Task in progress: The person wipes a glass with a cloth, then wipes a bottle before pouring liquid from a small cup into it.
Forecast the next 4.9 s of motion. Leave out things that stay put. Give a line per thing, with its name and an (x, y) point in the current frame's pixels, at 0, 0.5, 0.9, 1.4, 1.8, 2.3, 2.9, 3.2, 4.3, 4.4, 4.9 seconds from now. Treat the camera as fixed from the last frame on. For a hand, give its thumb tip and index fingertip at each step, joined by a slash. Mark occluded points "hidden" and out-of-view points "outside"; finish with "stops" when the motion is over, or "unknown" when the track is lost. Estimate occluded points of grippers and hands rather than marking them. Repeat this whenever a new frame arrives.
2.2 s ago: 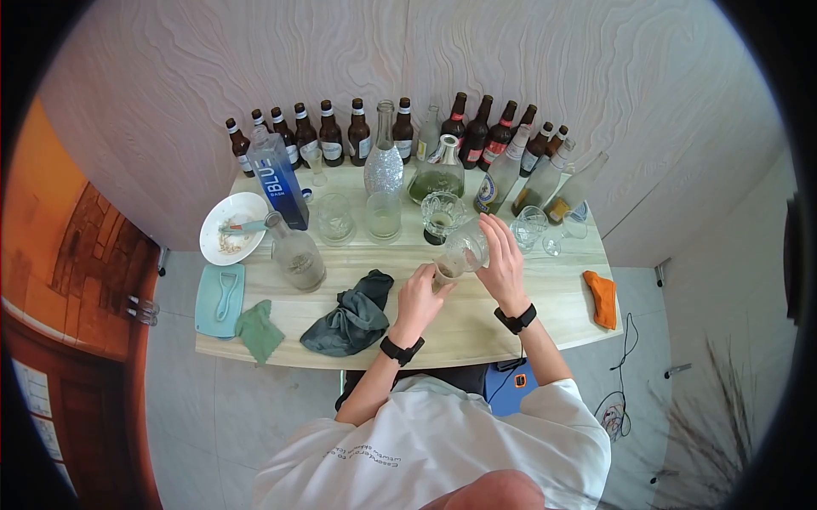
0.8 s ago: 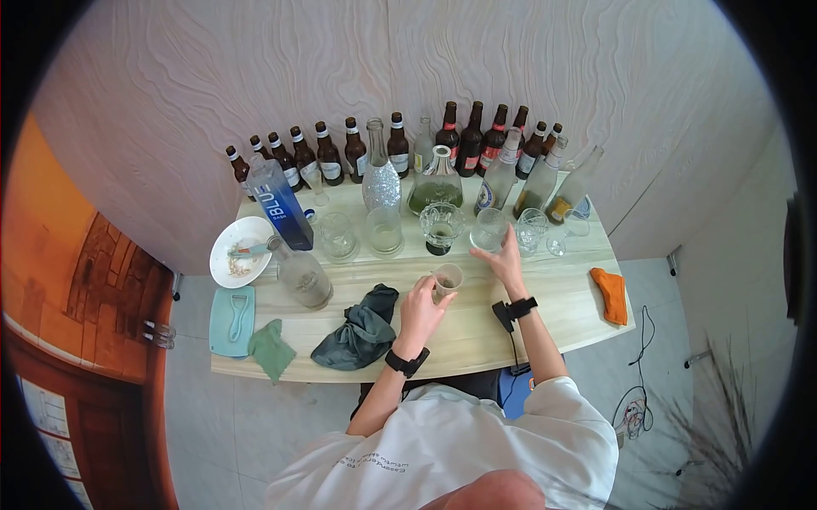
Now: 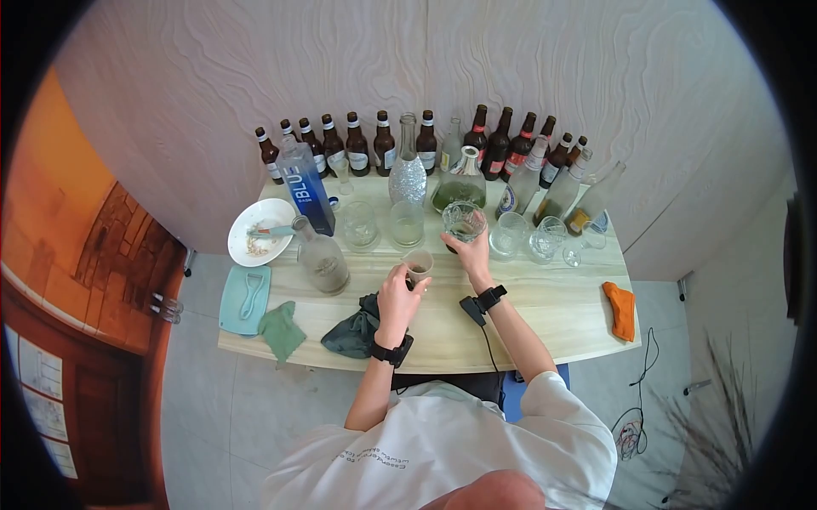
small clear cup: (417, 266) (422, 266) (420, 267) (420, 267) (420, 267) (421, 267) (421, 266) (422, 266) (391, 268) stops
glass goblet with black base: (462, 226) (461, 234) (442, 236) (436, 237) (435, 238) (430, 239) (445, 232) (462, 222) (455, 219) stops
left hand: (427, 278)/(413, 267) (429, 278)/(414, 272) (428, 278)/(415, 269) (428, 278)/(414, 270) (427, 278)/(413, 269) (427, 279)/(414, 268) (428, 279)/(413, 269) (428, 278)/(413, 269) (402, 280)/(386, 272) stops
right hand: (443, 234)/(475, 212) (446, 252)/(468, 218) (435, 254)/(453, 212) (453, 246)/(439, 216) (449, 239)/(434, 216) (445, 237)/(425, 220) (437, 253)/(452, 213) (447, 233)/(470, 210) (416, 269)/(435, 233) (404, 254)/(433, 219) (391, 238)/(420, 209)

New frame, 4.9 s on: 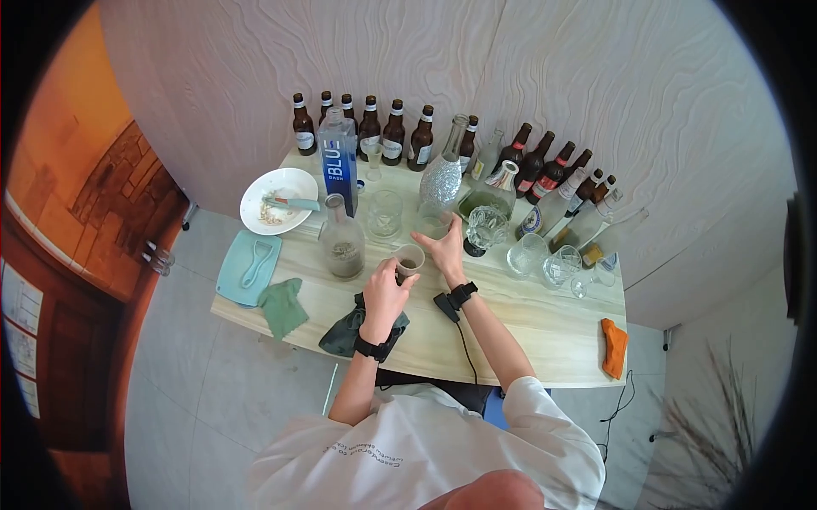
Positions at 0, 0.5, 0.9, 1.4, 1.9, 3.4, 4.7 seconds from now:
tall clear glass tumbler: (435, 221) (437, 223) (438, 218) (429, 233) (423, 238) (441, 228) (439, 227)
right hand: (414, 235)/(448, 211) (416, 234)/(449, 211) (422, 233)/(452, 198) (430, 245)/(442, 208) (442, 244)/(432, 216) (420, 244)/(447, 216) (433, 236)/(462, 206)

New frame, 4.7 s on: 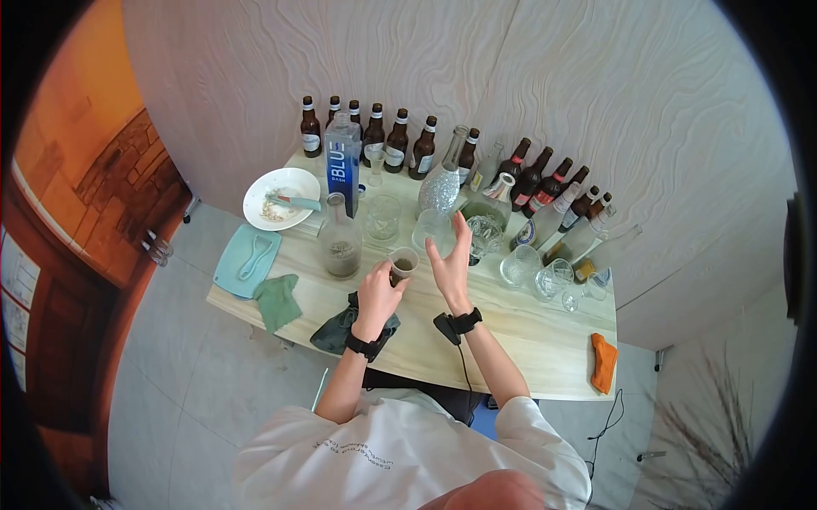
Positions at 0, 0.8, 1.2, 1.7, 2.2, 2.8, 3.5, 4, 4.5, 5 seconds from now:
small clear cup: (402, 265) (403, 264) (405, 264) (405, 267) (403, 267) (401, 266) (400, 264) (410, 265) (437, 282) (439, 283)
round textured glass: (383, 217) (383, 217) (379, 215) (380, 210) (414, 205) (452, 282) (454, 283) (455, 285) (478, 271) (476, 264)
left hand: (410, 280)/(395, 268) (408, 280)/(394, 269) (408, 279)/(394, 269) (408, 279)/(393, 269) (407, 280)/(395, 267) (410, 279)/(393, 270) (411, 279)/(394, 270) (420, 280)/(404, 272) (442, 295)/(428, 283) (445, 297)/(431, 284)
right hand: (428, 241)/(458, 213) (377, 231)/(395, 184) (369, 234)/(387, 185) (375, 227)/(382, 191) (404, 223)/(416, 181) (439, 299)/(457, 260) (435, 301)/(473, 259) (436, 299)/(463, 271) (464, 290)/(487, 251) (474, 285)/(483, 244)

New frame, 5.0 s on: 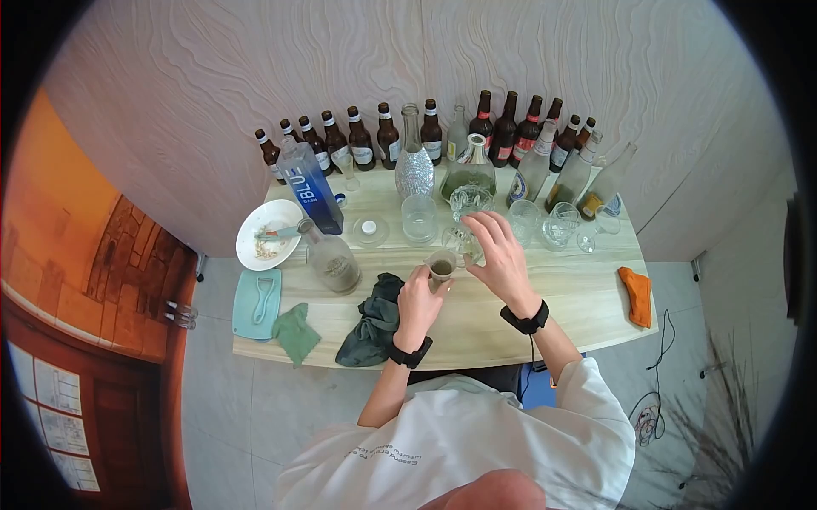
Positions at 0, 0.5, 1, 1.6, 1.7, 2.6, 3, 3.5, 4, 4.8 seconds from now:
small clear cup: (440, 268) (441, 268) (440, 268) (440, 269) (440, 268) (404, 283) (399, 295) (398, 294) (399, 291) (429, 282)
round textured glass: (465, 242) (462, 242) (459, 243) (453, 244) (453, 243) (410, 215) (358, 211) (362, 215) (367, 215) (367, 220)
left hand: (450, 281)/(433, 272) (450, 281)/(433, 271) (450, 281)/(434, 272) (450, 280)/(432, 275) (450, 280)/(432, 274) (417, 294)/(401, 284) (411, 306)/(396, 292) (410, 307)/(396, 293) (411, 304)/(397, 291) (441, 294)/(424, 282)
right hand: (474, 261)/(466, 218) (480, 258)/(461, 220) (474, 248)/(452, 222) (467, 251)/(436, 237) (467, 250)/(438, 234) (401, 245)/(410, 194) (349, 234)/(356, 195) (354, 237)/(368, 199) (361, 238)/(385, 201) (441, 305)/(452, 268)

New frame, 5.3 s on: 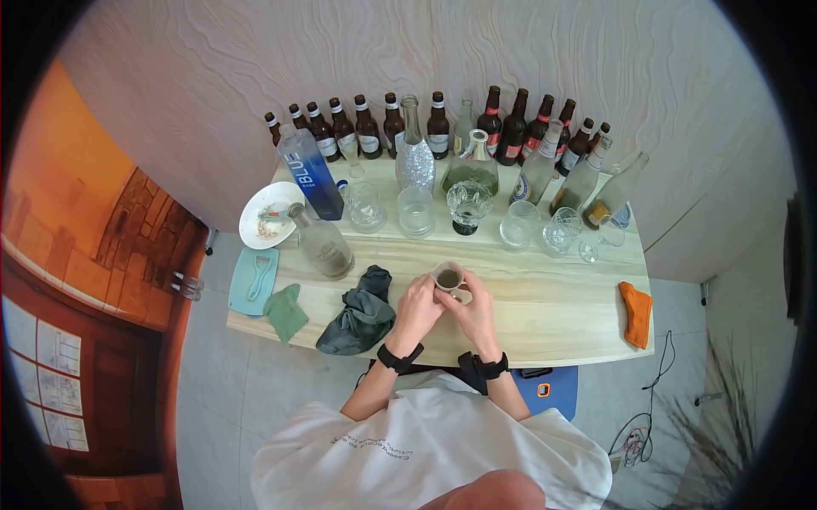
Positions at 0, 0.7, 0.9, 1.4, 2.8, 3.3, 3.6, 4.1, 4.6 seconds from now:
small clear cup: (448, 279) (461, 280) (476, 279) (499, 263) (330, 175) (320, 192) (321, 193) (399, 181) (421, 193)
dark gray cloth: (359, 317) (365, 312) (403, 303) (421, 303) (435, 302) stops
cloudy clear glass bottle: (323, 245) (323, 245) (323, 245) (323, 245) (323, 245) (324, 245) (331, 246) (391, 245) (398, 245)
left hand: (449, 297)/(437, 280) (393, 307)/(389, 282) (429, 308)/(430, 280) (446, 312)/(443, 285) (320, 227)/(296, 216) (316, 209)/(311, 212) (325, 210)/(319, 209) (397, 209)/(390, 207) (404, 210)/(397, 208)
right hand: (438, 293)/(451, 263) (446, 291)/(458, 273) (460, 289)/(473, 273) (481, 272)/(493, 255) (326, 199)/(328, 170) (325, 208)/(321, 177) (328, 209)/(323, 177) (401, 199)/(401, 163) (419, 213)/(422, 178)

